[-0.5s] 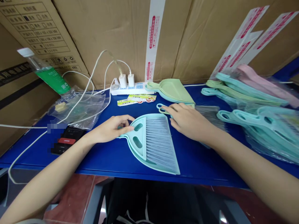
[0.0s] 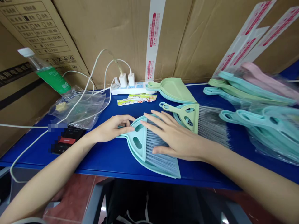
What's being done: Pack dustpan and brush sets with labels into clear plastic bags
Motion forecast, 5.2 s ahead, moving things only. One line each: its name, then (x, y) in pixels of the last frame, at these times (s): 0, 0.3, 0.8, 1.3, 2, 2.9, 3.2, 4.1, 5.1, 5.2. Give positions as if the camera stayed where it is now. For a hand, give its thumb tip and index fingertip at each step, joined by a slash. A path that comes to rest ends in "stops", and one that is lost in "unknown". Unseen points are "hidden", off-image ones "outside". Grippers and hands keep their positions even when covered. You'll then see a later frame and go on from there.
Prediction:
light blue dustpan: (152, 145) (153, 144) (153, 145) (154, 145) (148, 144) (144, 144) stops
light blue hand brush: (147, 142) (149, 141) (149, 142) (149, 142) (144, 141) (141, 140) stops
left hand: (136, 129)/(139, 125) (137, 130)/(142, 124) (138, 133)/(143, 119) (138, 135)/(144, 118) (133, 132)/(140, 118) (129, 131)/(133, 120) stops
right hand: (147, 151)/(139, 122) (147, 156)/(137, 124) (147, 157)/(137, 125) (148, 157)/(138, 125) (153, 143)/(145, 120) (152, 123)/(144, 123) (149, 123)/(150, 127) (159, 121)/(158, 126) (149, 120)/(150, 125) (150, 120)/(152, 126)

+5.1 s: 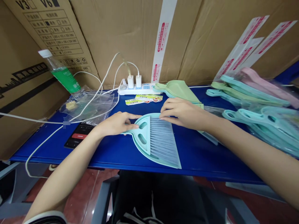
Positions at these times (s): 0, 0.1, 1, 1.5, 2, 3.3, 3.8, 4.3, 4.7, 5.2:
yellow-green paper label: (149, 98) (149, 98) (149, 98) (149, 98) (148, 98) (162, 129) (165, 138) stops
right hand: (160, 117)/(159, 122) (159, 116)/(161, 122) (169, 116)/(174, 124) (161, 103)/(161, 104) (156, 100)/(154, 103) (161, 136)/(152, 118) (162, 146)/(153, 125) (164, 147)/(157, 120) (164, 147)/(157, 120) (162, 134)/(158, 116)

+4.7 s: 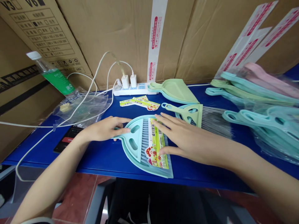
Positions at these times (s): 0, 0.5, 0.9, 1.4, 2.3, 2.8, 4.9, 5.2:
light blue dustpan: (145, 145) (146, 145) (147, 143) (154, 140) (159, 136) (158, 134) (171, 125) (169, 125)
light blue hand brush: (142, 141) (142, 140) (143, 138) (149, 136) (153, 133) (153, 131) (165, 123) (164, 123)
yellow-green paper label: (157, 143) (156, 143) (157, 140) (164, 138) (169, 134) (169, 132) (180, 122) (179, 123)
clear plastic bag: (81, 108) (81, 108) (81, 108) (81, 108) (81, 108) (81, 108) (115, 128) (119, 127)
left hand: (133, 131)/(135, 124) (134, 127)/(137, 125) (133, 123)/(139, 124) (138, 122)/(143, 123) (137, 126)/(141, 121) (114, 111)/(117, 106) (124, 128)/(120, 132) (126, 128)/(123, 128)
right hand: (155, 153)/(150, 123) (154, 139)/(152, 118) (164, 119)/(162, 106) (165, 128)/(160, 111) (168, 123)/(160, 109) (169, 123)/(162, 109) (180, 119)/(171, 104) (179, 120)/(172, 105)

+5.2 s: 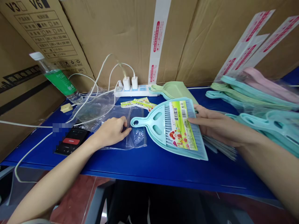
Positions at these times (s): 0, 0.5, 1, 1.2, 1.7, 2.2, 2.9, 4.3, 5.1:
light blue dustpan: (171, 128) (171, 129) (169, 130) (170, 132) (175, 129) (169, 129) (159, 134) (158, 134) (145, 132)
light blue hand brush: (166, 125) (165, 126) (164, 127) (164, 130) (168, 127) (163, 126) (154, 130) (153, 131) (142, 130)
yellow-green paper label: (182, 125) (181, 126) (179, 128) (181, 130) (184, 127) (180, 127) (169, 131) (166, 133) (160, 136)
clear plastic bag: (120, 128) (119, 128) (122, 128) (123, 129) (124, 127) (125, 125) (140, 132) (138, 134) (144, 135)
left hand: (127, 129)/(125, 129) (122, 129)/(123, 128) (126, 125)/(127, 117) (127, 128)/(129, 119) (124, 126)/(129, 119) (121, 123)/(124, 122) (142, 129)/(142, 125) (120, 123)/(121, 122) (109, 119)/(117, 120)
right hand: (181, 122)/(174, 107) (181, 119)/(177, 111) (178, 120)/(170, 109) (179, 121)/(172, 111) (181, 119)/(175, 107) (178, 122)/(170, 109) (171, 124)/(166, 114) (169, 125)/(161, 113) (167, 132)/(156, 118)

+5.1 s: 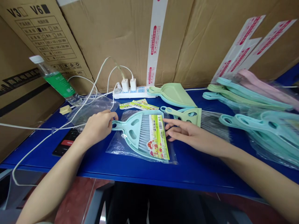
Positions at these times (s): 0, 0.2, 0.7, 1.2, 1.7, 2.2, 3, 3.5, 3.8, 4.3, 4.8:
light blue dustpan: (143, 134) (144, 134) (145, 134) (137, 135) (140, 136) (143, 136) (145, 127) stops
light blue hand brush: (141, 132) (142, 132) (142, 132) (134, 132) (137, 131) (140, 131) (145, 124) stops
yellow-green paper label: (158, 137) (159, 137) (154, 135) (145, 135) (147, 139) (147, 141) (148, 136) stops
clear plastic bag: (142, 137) (143, 137) (143, 137) (142, 139) (147, 142) (148, 147) (148, 139) stops
left hand: (108, 121)/(115, 122) (108, 122)/(115, 123) (109, 122)/(116, 123) (104, 117)/(113, 118) (135, 161)/(143, 163) (128, 153)/(131, 170) (131, 143)/(134, 140) (129, 141)/(140, 139) (135, 142)/(136, 147) (140, 144)/(139, 148) (139, 141)/(137, 146)
right hand: (164, 133)/(154, 119) (163, 136)/(156, 114) (159, 133)/(155, 121) (162, 135)/(156, 124) (165, 133)/(164, 129) (172, 132)/(162, 123) (168, 148)/(170, 147) (172, 142)/(170, 145) (172, 142)/(170, 145) (162, 141)/(163, 145) (157, 140)/(158, 144)

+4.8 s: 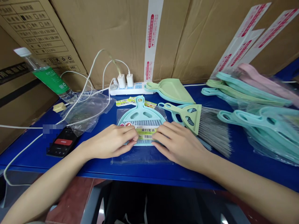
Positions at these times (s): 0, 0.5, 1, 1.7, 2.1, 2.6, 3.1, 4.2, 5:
left hand: (135, 140)/(133, 145) (135, 139)/(134, 144) (136, 140)/(135, 144) (128, 144)/(132, 149) (133, 143)/(132, 148) (121, 145)/(128, 149) (119, 147)/(124, 153) (129, 166)/(129, 152) (116, 153)/(115, 159)
right hand: (153, 138)/(155, 142) (156, 133)/(155, 140) (154, 134)/(152, 140) (162, 137)/(159, 144) (163, 136)/(161, 146) (163, 136)/(161, 144) (158, 140)/(163, 146) (159, 144)/(164, 150) (157, 159)/(165, 153)

